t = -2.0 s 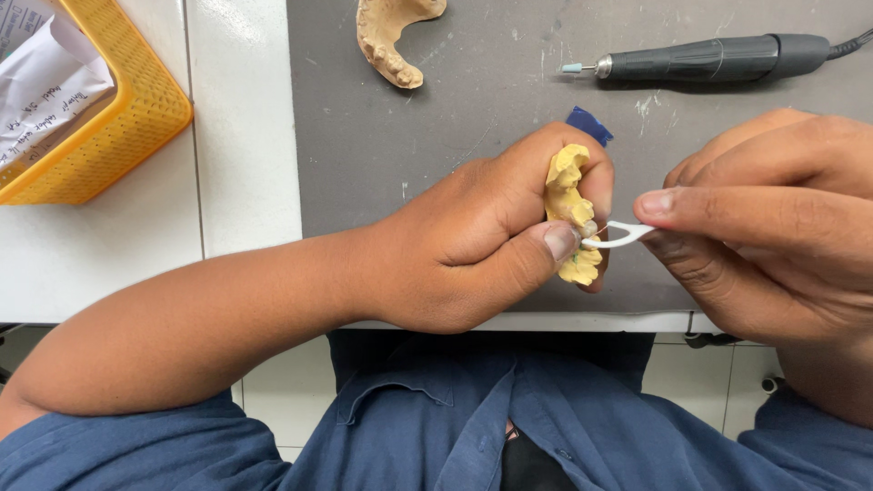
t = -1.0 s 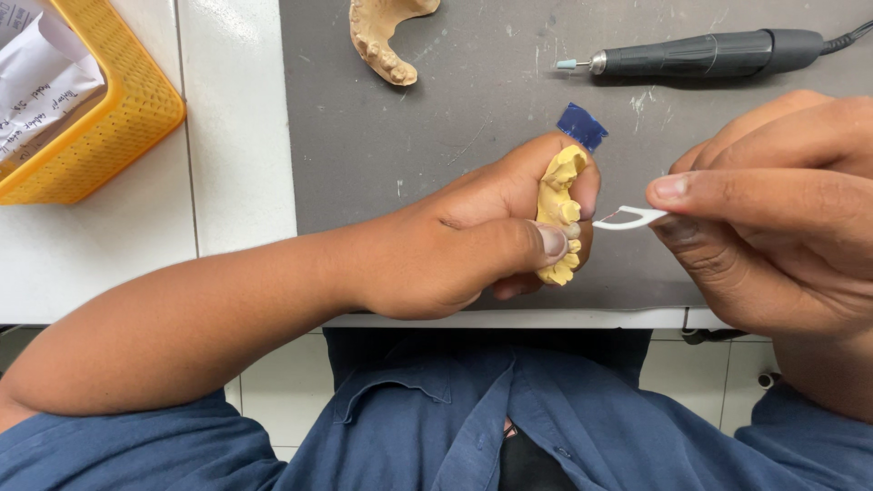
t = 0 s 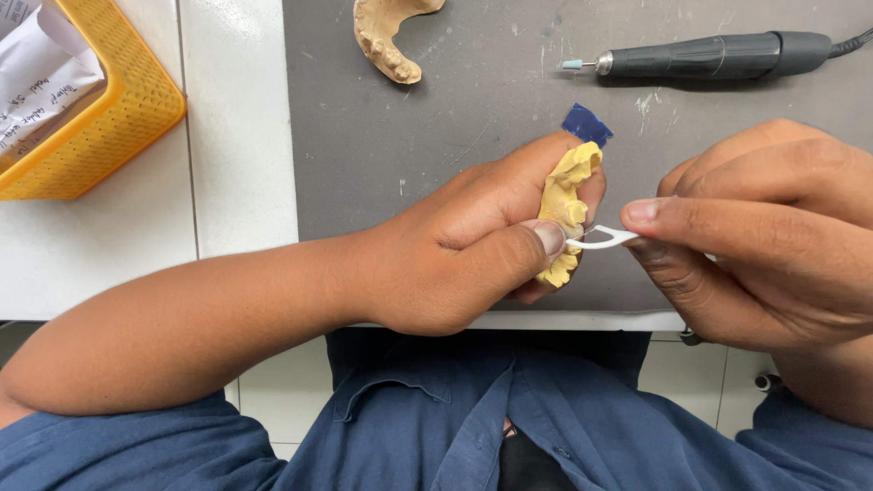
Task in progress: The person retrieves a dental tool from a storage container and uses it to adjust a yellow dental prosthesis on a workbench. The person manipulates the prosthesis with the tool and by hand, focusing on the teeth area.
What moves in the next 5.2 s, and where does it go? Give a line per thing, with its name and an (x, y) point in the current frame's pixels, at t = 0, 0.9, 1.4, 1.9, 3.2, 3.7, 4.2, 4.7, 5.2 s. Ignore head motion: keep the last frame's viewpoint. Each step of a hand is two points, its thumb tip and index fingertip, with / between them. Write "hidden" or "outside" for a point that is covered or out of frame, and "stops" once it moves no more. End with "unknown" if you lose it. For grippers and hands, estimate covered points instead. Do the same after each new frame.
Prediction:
white dental floss pick: (608, 237) (597, 228) (589, 231) (593, 232) (606, 244) (596, 244) (590, 245) (598, 242) (607, 246)
left hand: (552, 230)/(573, 225) (550, 233)/(584, 207) (544, 239)/(628, 174) (544, 235)/(624, 184) (551, 244)/(628, 197) (555, 253)/(624, 206) (548, 252)/(625, 195) (548, 248)/(628, 189) (545, 244)/(614, 187)
right hand: (623, 230)/(640, 212) (619, 223)/(627, 204) (619, 223)/(620, 206) (616, 226)/(625, 211) (618, 231)/(638, 226) (618, 236)/(623, 225) (614, 235)/(618, 220) (620, 233)/(627, 218) (624, 238)/(634, 222)

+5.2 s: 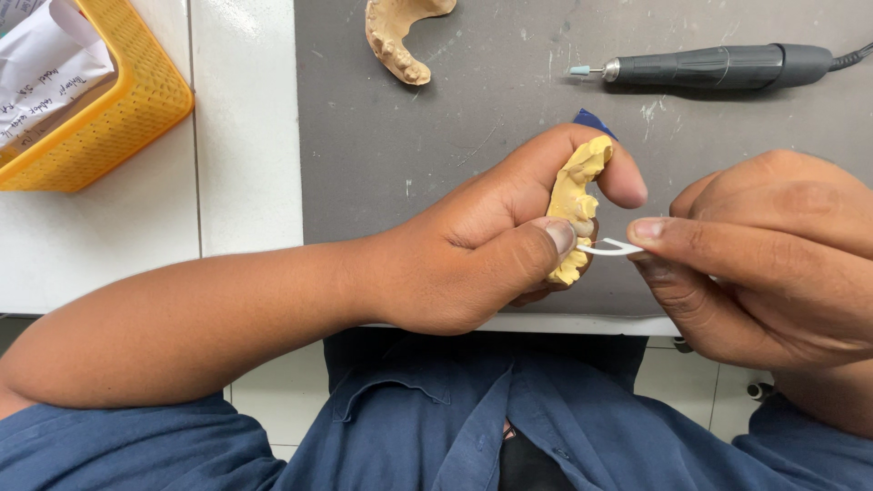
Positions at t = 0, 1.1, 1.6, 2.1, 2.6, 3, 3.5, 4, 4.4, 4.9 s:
yellow dental model: (574, 209) (583, 209) (579, 208) (582, 213) (586, 213) (584, 212) (583, 212) (576, 211) (573, 224) (606, 212)
white dental floss pick: (617, 248) (613, 247) (609, 249) (603, 247) (603, 249) (601, 247) (598, 246) (589, 248) (592, 247) (625, 223)
left hand: (556, 245)/(626, 190) (575, 209)/(626, 208) (575, 196)/(615, 205) (579, 203)/(615, 214) (581, 203)/(618, 211) (582, 204)/(618, 210) (584, 202)/(619, 208) (577, 212)/(607, 208) (553, 229)/(604, 227) (594, 230)/(625, 203)
right hand: (633, 241)/(646, 225) (633, 243)/(641, 229) (626, 242)/(637, 227) (625, 239)/(631, 226) (622, 240)/(626, 226) (624, 240)/(623, 221) (621, 244)/(620, 225) (613, 247)/(613, 228) (624, 240)/(624, 223) (647, 223)/(663, 201)

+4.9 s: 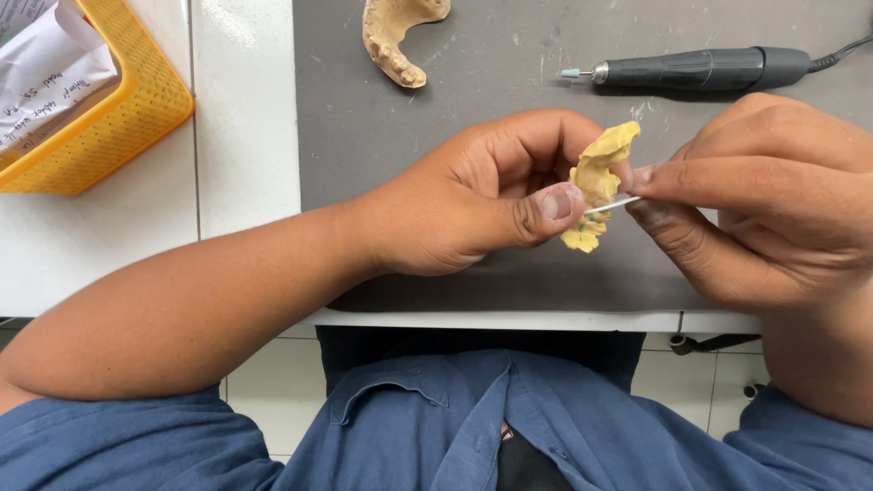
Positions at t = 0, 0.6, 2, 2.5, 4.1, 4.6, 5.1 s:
yellow dental model: (595, 185) (598, 241) (609, 258) (609, 258) (573, 166) (561, 184) (577, 160)
white dental floss pick: (615, 203) (630, 234) (642, 245) (645, 243) hidden hidden outside
left hand: (583, 198)/(613, 181) (575, 274)/(607, 210) (582, 292)/(608, 242) (583, 292)/(606, 245) (562, 189)/(587, 157) (547, 191)/(588, 165) (561, 166)/(605, 140)
right hand: (636, 204)/(649, 179) (647, 226)/(655, 200) (665, 236)/(664, 215) (671, 227)/(666, 218) (784, 5)/(781, 22) outside unknown

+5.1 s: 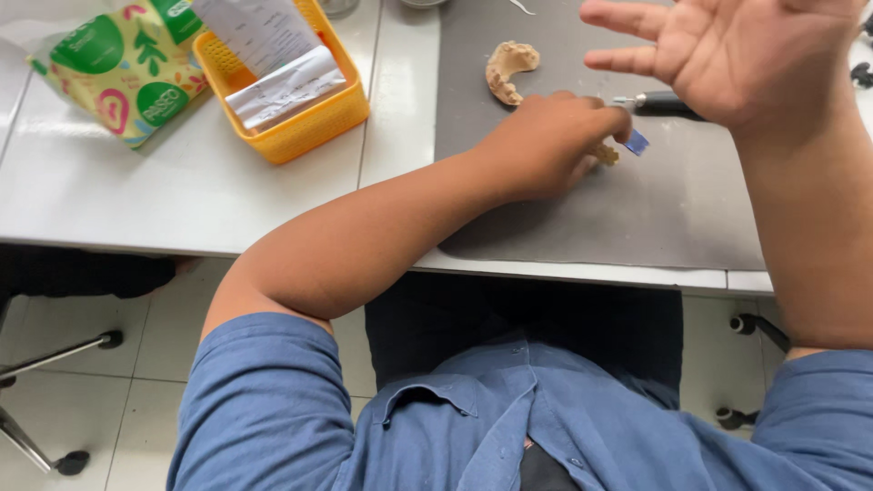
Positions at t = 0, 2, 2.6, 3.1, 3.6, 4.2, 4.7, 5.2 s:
yellow dental model: (604, 154) (586, 148) (594, 118) (620, 112) (624, 120) (633, 127) (627, 130) (627, 113)
left hand: (593, 160)/(623, 138) (573, 161)/(592, 119) (581, 131)/(596, 97) (607, 125)/(615, 83) (615, 138)/(612, 109) (618, 150)/(635, 102) (613, 151)/(617, 99) (611, 139)/(614, 67)

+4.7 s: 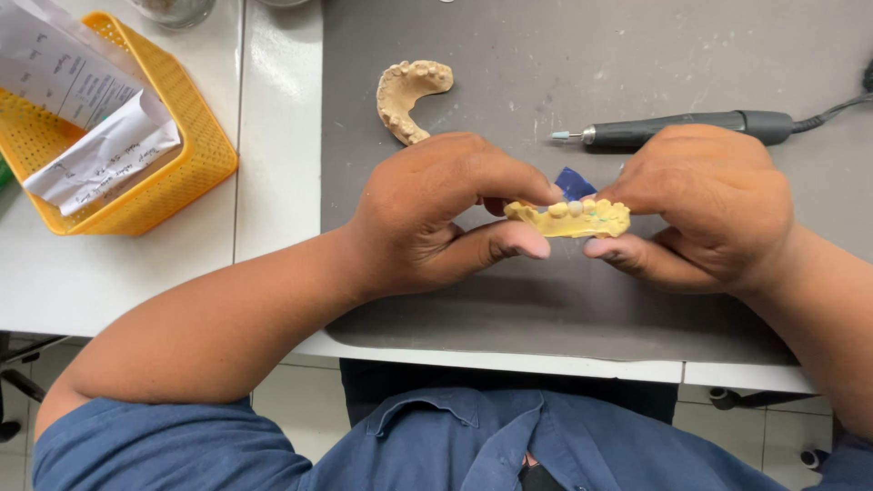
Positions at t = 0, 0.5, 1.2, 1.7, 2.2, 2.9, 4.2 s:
yellow dental model: (569, 218) (568, 196) (567, 185) (564, 187) (565, 190) (564, 193) (565, 200)
left hand: (543, 257)/(544, 190) (543, 238)/(531, 154) (540, 212)/(525, 180) (540, 230)/(533, 183) (538, 248)/(528, 172) (534, 236)/(526, 175) (538, 236)/(527, 191)
right hand: (580, 240)/(603, 203) (581, 224)/(603, 178) (583, 213)/(597, 158) (588, 200)/(596, 152) (596, 212)/(613, 167) (590, 233)/(602, 188) (588, 235)/(608, 177)

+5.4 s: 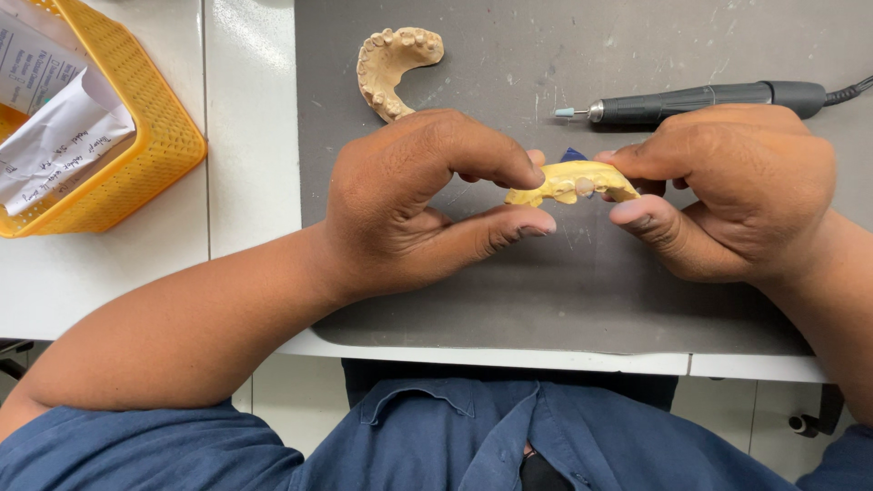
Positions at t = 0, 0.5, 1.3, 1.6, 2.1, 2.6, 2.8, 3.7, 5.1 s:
yellow dental model: (573, 180) (572, 197) (562, 186) (548, 207) (544, 217) (531, 224) (535, 224) (529, 224) (533, 234)
left hand: (542, 239)/(523, 175) (540, 242)/(523, 181) (537, 215)/(526, 178) (546, 233)/(532, 178) (535, 236)/(540, 197) (534, 243)/(541, 206) (531, 243)/(542, 207) (531, 244)/(537, 209) (533, 250)/(532, 217)
right hand: (603, 218)/(614, 167) (601, 230)/(609, 188) (590, 212)/(604, 160) (579, 236)/(590, 179) (573, 249)/(586, 196) (565, 253)/(570, 216) (570, 247)/(581, 226) (567, 230)/(573, 222) (578, 248)/(579, 237)

